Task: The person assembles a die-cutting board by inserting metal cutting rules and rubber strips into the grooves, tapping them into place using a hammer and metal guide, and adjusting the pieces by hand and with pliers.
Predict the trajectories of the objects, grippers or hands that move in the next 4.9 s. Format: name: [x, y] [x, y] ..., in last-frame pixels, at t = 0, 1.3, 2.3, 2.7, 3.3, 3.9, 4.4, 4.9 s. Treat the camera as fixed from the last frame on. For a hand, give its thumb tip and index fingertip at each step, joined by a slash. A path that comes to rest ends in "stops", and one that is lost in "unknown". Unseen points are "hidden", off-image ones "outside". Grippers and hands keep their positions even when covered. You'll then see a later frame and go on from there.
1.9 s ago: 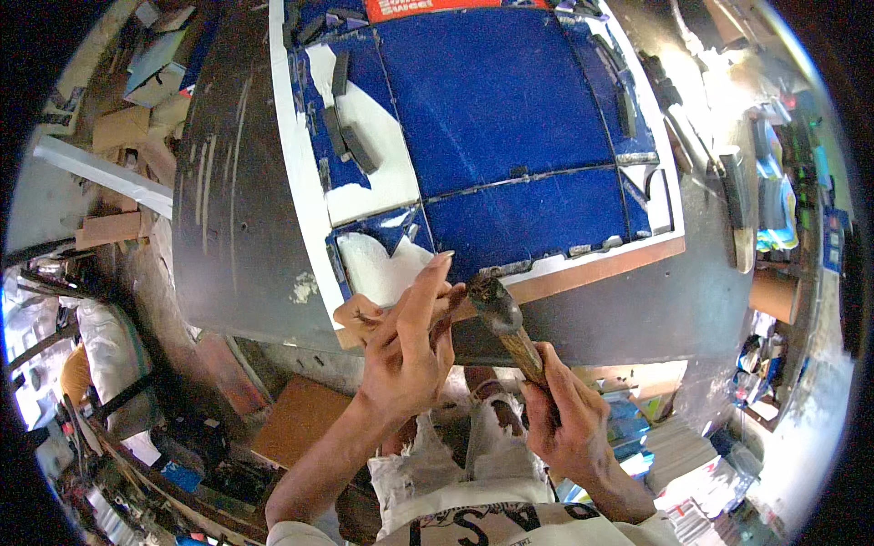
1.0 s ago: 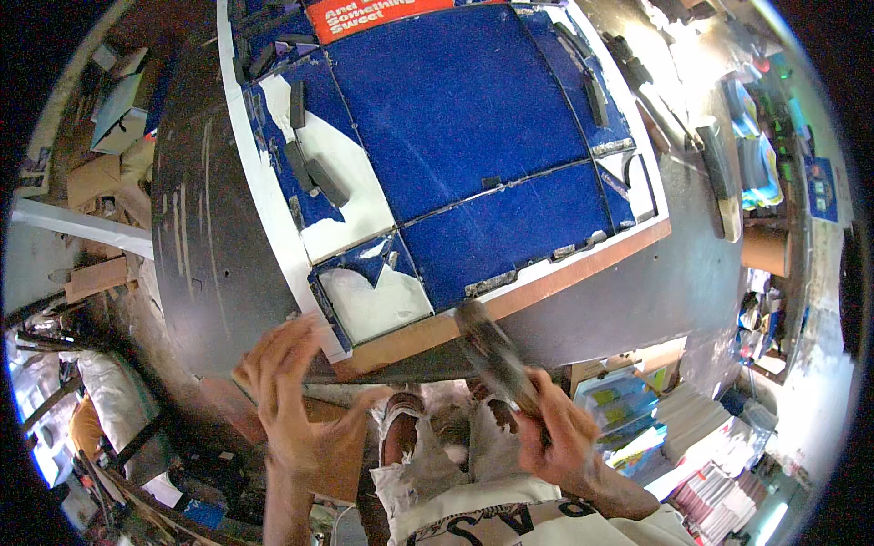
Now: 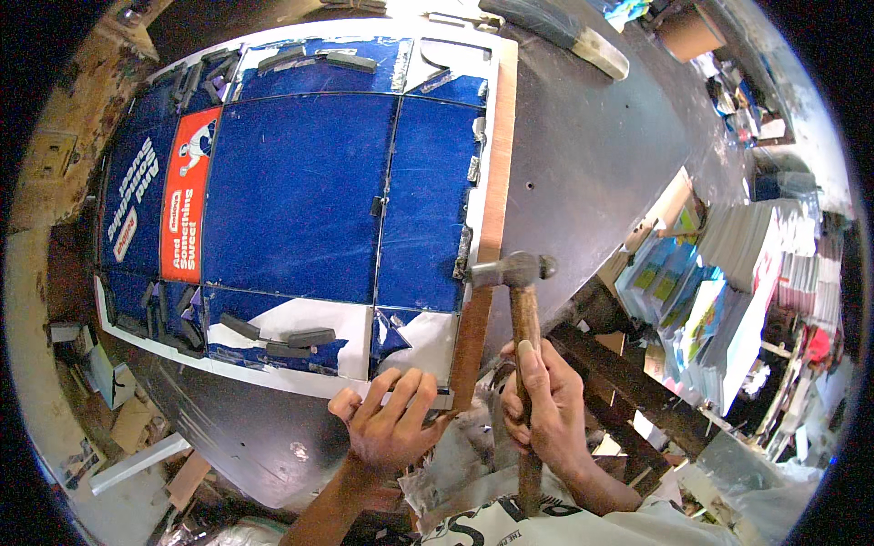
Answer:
ball-peen hammer with wooden handle: [526, 341] [615, 210] [569, 132] stops
left hand: [451, 402]/[425, 384] [280, 283]/[254, 263] [352, 471]/[324, 500] [557, 425]/[544, 423] [403, 390]/[399, 396] [437, 434]/[425, 443] [485, 479]/[472, 485] [434, 388]/[424, 393]
right hand: [533, 350]/[509, 357] [616, 236]/[625, 206] [575, 354]/[562, 332] [632, 379]/[637, 368] [450, 252]/[446, 248] [427, 256]/[422, 253] [477, 309]/[475, 319] [433, 349]/[431, 348]

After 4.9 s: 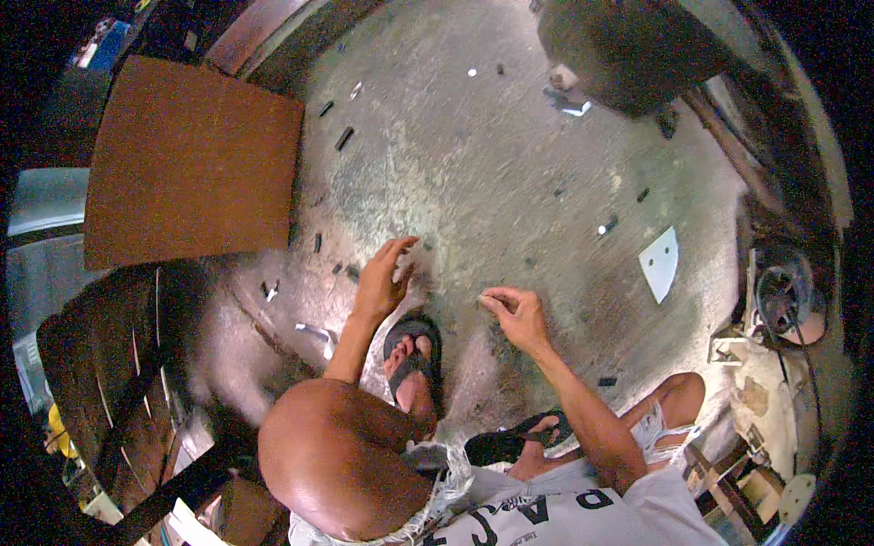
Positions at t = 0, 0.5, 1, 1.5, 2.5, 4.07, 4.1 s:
small black rubber piece: [427, 246] [475, 184] hidden hidden hidden hidden hidden
left hand: [408, 267]/[409, 241] [368, 243]/[372, 235] unknown
right hand: [488, 303]/[488, 299] [585, 350]/[587, 329] unknown

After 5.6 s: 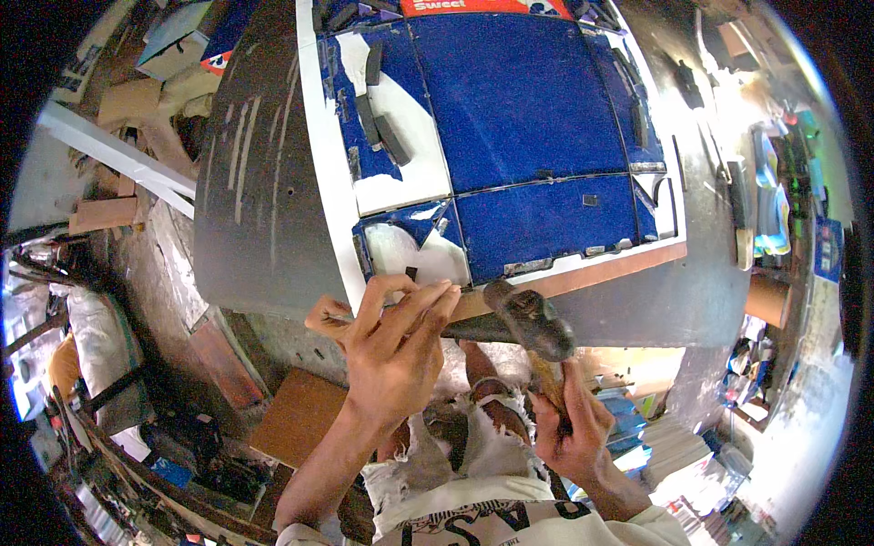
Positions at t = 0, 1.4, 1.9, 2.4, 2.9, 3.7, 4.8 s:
ball-peen hammer with wooden handle: [546, 366] [533, 361] [540, 362] [496, 375] [521, 378] [464, 360] [704, 256]
left hand: [438, 331]/[456, 293] [353, 320]/[370, 299] [403, 329]/[410, 313] [393, 320]/[387, 286] [390, 318]/[350, 273] [367, 330]/[311, 314] [436, 221]/[420, 167]
right hand: [538, 397]/[558, 347] [528, 400]/[546, 350] [530, 403]/[553, 354] [496, 408]/[507, 357] [507, 413]/[526, 364] [476, 412]/[489, 360] [699, 282]/[716, 263]

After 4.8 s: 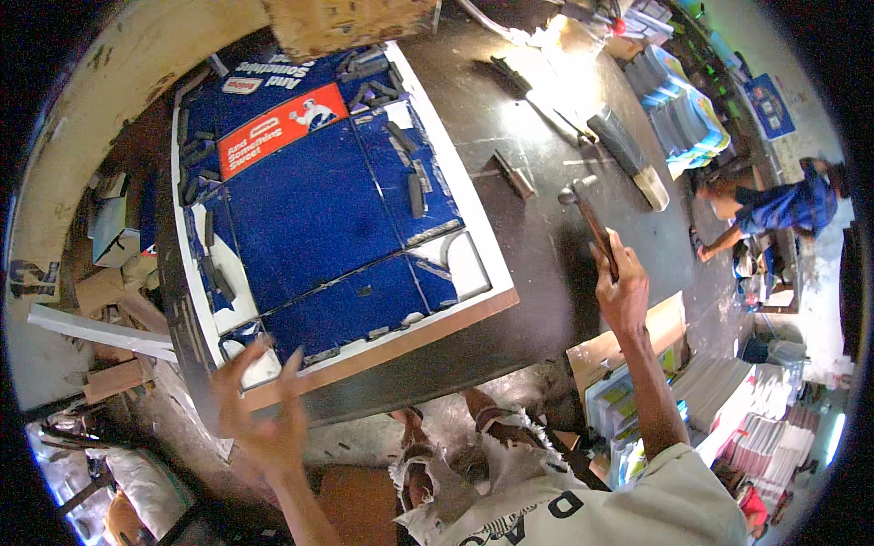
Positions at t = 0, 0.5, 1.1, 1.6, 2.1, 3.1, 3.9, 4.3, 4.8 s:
ball-peen hammer with wooden handle: [595, 228] [579, 219] [578, 219] [583, 218] [562, 365] [558, 338] [583, 348] [577, 350] [564, 354]
short metal chisel-like guide: [513, 175] [515, 164] [432, 313] [444, 313] [470, 308] [473, 299] [395, 323] [404, 328] [423, 333]
left hand: [301, 354]/[269, 332] [513, 177]/[515, 149] [427, 322]/[445, 294] [443, 324]/[459, 293] [457, 314]/[471, 288] [467, 321]/[476, 294] [399, 331]/[415, 308] [403, 339]/[418, 310] [406, 346]/[427, 308]
right hand: [602, 256]/[611, 227] [584, 246]/[594, 215] [585, 246]/[595, 213] [591, 245]/[597, 216] [589, 385]/[586, 330] [585, 385]/[585, 332] [594, 377]/[593, 337] [589, 379]/[587, 341] [580, 380]/[576, 342]

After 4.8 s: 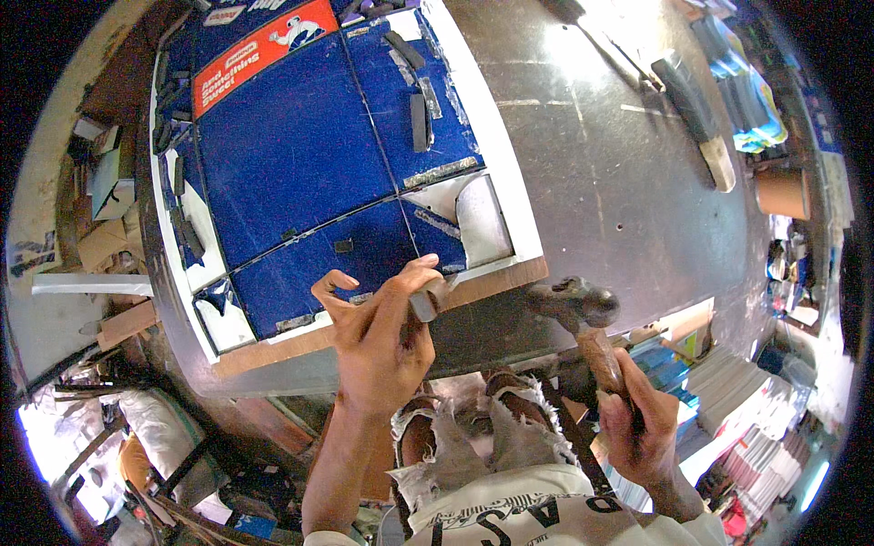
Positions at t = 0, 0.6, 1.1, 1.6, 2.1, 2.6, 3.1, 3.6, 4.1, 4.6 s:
ball-peen hammer with wooden handle: [598, 355] [574, 430] [543, 378] [623, 351] [591, 370] [530, 448] [631, 387] [583, 386] [574, 385] [565, 383]
short metal chisel-like guide: [429, 299] [456, 291] [445, 288] [373, 319] [436, 313] [452, 290] [403, 284] [434, 293] [420, 289] [451, 300]
left hand: [404, 316]/[432, 275] [429, 301]/[446, 274] [432, 299]/[449, 275] [376, 315]/[376, 290] [405, 324]/[431, 283] [425, 298]/[445, 267] [397, 303]/[415, 278] [409, 302]/[438, 281] [409, 303]/[430, 274] [414, 316]/[438, 282]
right hand: [610, 394]/[615, 342] [566, 427]/[577, 365] [564, 434]/[573, 376] [622, 404]/[634, 351] [594, 413]/[605, 361] [556, 450]/[570, 389] [612, 437]/[631, 378] [591, 430]/[605, 377] [578, 436]/[591, 385] [568, 435]/[586, 379]

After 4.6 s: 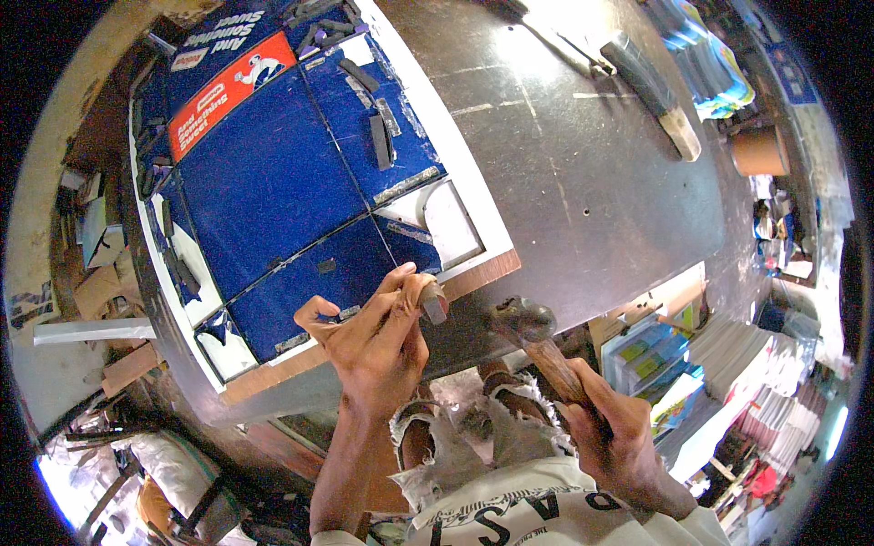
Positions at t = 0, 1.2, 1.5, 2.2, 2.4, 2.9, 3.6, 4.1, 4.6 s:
ball-peen hammer with wooden handle: [553, 366] [600, 338] [584, 350] [536, 399] [462, 363] [509, 429] [544, 359] [533, 363] [493, 421]
short metal chisel-like guide: [433, 302] [321, 317] [348, 316] [387, 317] [387, 314] [408, 300] [347, 330] [396, 322] [405, 318]
left hand: [401, 321]/[418, 286] [356, 308]/[351, 293] [363, 316]/[362, 299] [371, 319]/[373, 291] [380, 320]/[374, 290] [396, 315]/[396, 286] [356, 323]/[353, 307] [378, 320]/[383, 305] [385, 320]/[387, 291]
right hand: [563, 416]/[573, 360] [594, 390]/[609, 341] [584, 393]/[590, 350] [539, 431]/[542, 370] [515, 431]/[512, 368] [524, 427]/[516, 376] [559, 406]/[566, 347] [550, 407]/[553, 352] [522, 440]/[513, 385]

